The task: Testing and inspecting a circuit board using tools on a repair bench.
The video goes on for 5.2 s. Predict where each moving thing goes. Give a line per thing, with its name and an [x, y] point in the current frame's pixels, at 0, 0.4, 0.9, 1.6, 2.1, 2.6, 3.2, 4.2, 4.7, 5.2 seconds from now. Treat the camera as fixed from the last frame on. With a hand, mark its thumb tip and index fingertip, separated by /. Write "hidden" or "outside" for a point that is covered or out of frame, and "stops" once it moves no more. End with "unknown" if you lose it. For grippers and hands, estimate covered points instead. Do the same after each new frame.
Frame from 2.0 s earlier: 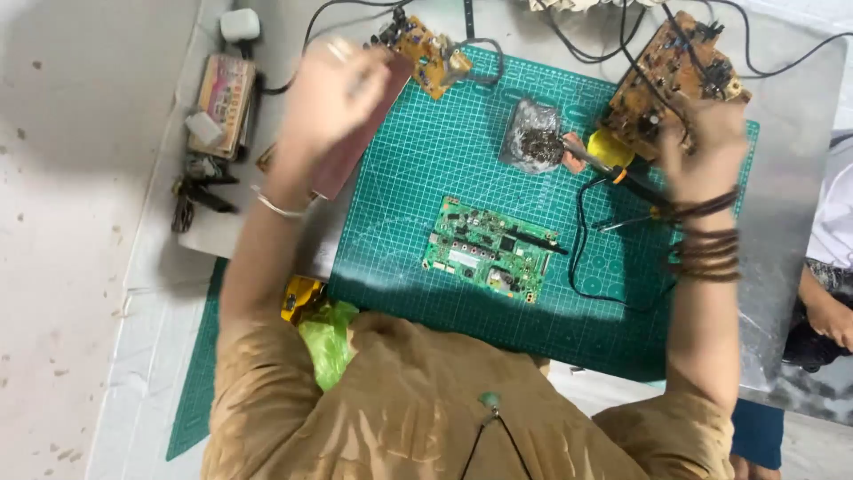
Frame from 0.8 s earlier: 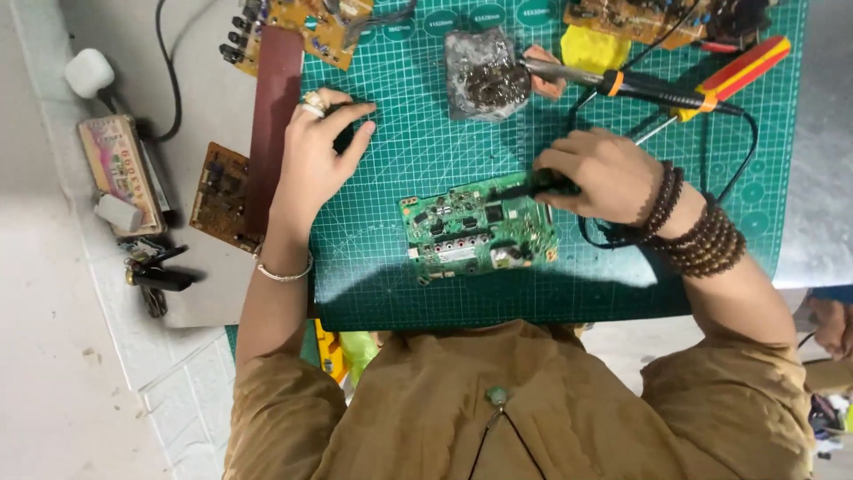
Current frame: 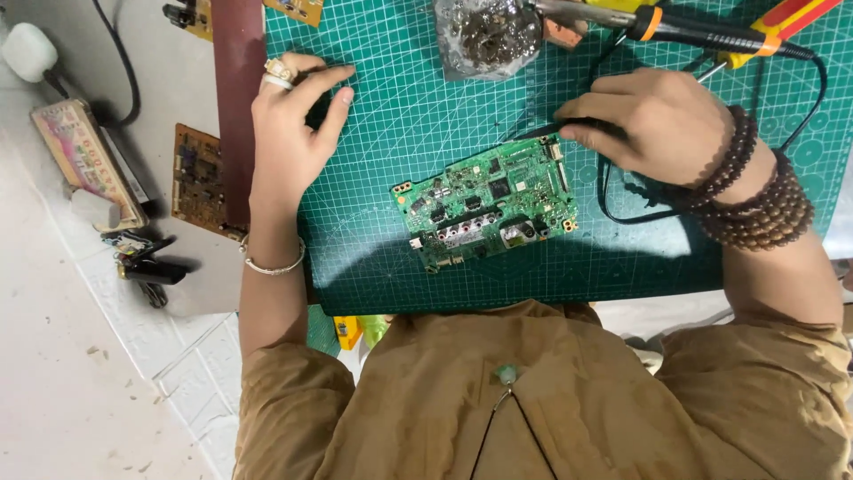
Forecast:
black tweezers: [560, 127] [553, 117] [542, 114] [587, 125] [581, 59] [560, 42] [549, 25] [543, 8] [537, 13] [536, 8]
right hand: [565, 137]/[562, 117] [565, 121]/[559, 103] [548, 125]/[548, 111] [576, 127]/[571, 133] [577, 72]/[577, 61] [569, 47]/[570, 38] [551, 26]/[566, 10] [544, 26]/outside outside outside

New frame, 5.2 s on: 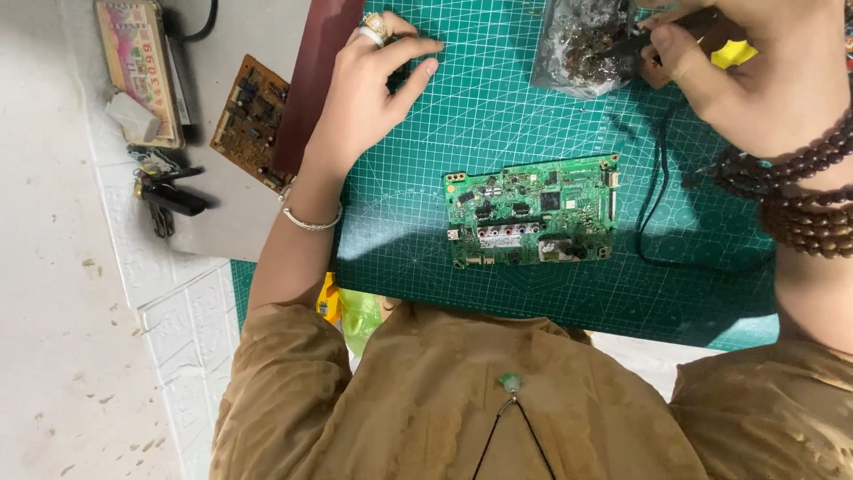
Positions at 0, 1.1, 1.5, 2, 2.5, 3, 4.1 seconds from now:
right hand: [662, 23]/[668, 7] [654, 15]/[661, 8] [680, 31]/[641, 16] [689, 28]/[653, 35] [718, 0]/[681, 10] [693, 20]/[668, 24] [663, 30]/[658, 23]

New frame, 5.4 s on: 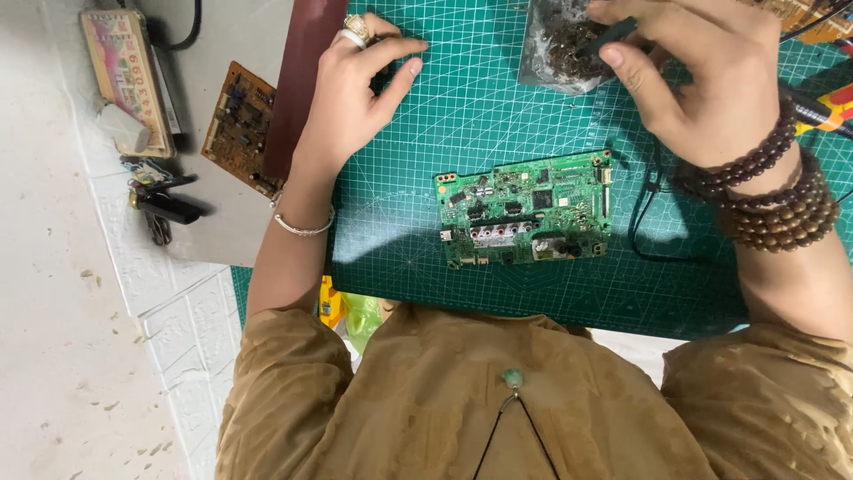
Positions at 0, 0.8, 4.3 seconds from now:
black tweezers: [616, 33] [620, 17] [617, 15]
right hand: [608, 48]/[603, 29] outside/[644, 7] [605, 26]/[639, 38]

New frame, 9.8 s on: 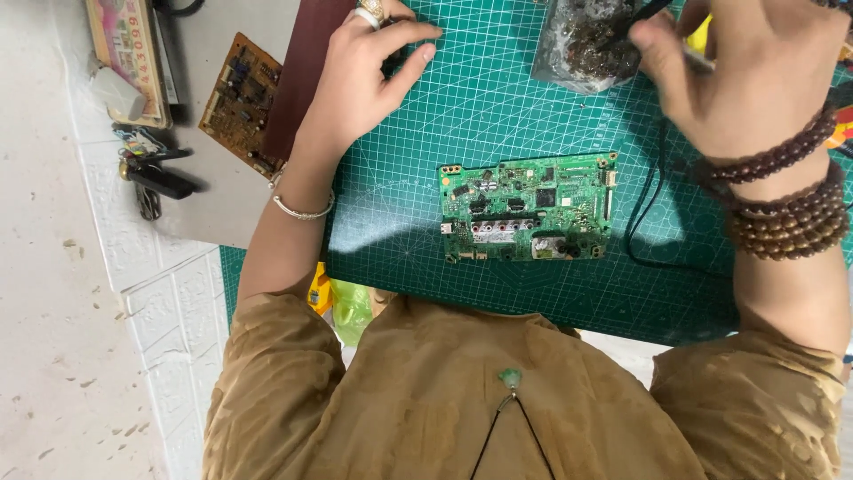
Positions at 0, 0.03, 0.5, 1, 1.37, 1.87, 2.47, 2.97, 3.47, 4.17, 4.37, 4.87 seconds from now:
black tweezers: [648, 12] [643, 14] [629, 20] [641, 14] [645, 27] [637, 27] [627, 26] [647, 17] [645, 6] [642, 11] [627, 12] [657, 20]
right hand: [636, 39]/outside [629, 50]/outside [602, 65]/outside [637, 34]/outside [629, 64]/[633, 2] unknown

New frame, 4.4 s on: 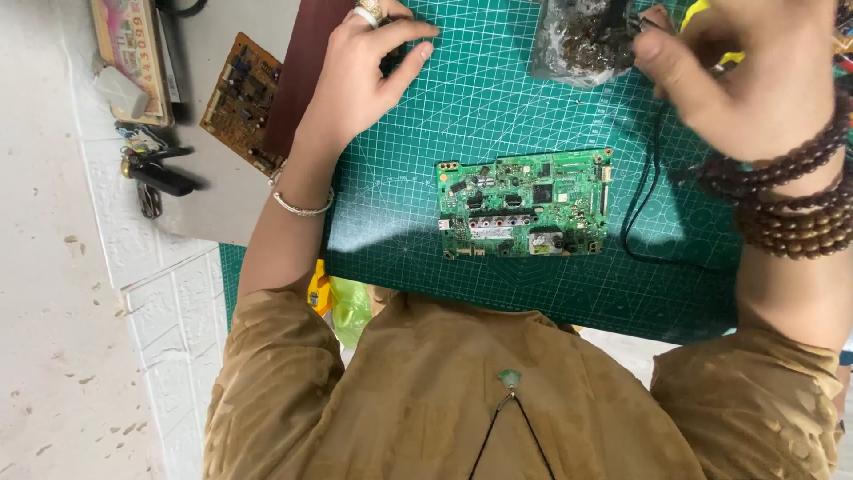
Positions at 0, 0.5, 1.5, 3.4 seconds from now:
black tweezers: [616, 13] [645, 21] [620, 19] [652, 53]
small solder wire spool: [393, 59] [393, 59] [393, 59] [516, 110]
left hand: [426, 44]/[434, 31] [426, 45]/[434, 32] [425, 42]/[435, 32] [525, 123]/[531, 97]
right hand: [639, 38]/[678, 87] [687, 45]/[697, 5] [688, 37]/[721, 80] [680, 36]/[687, 42]

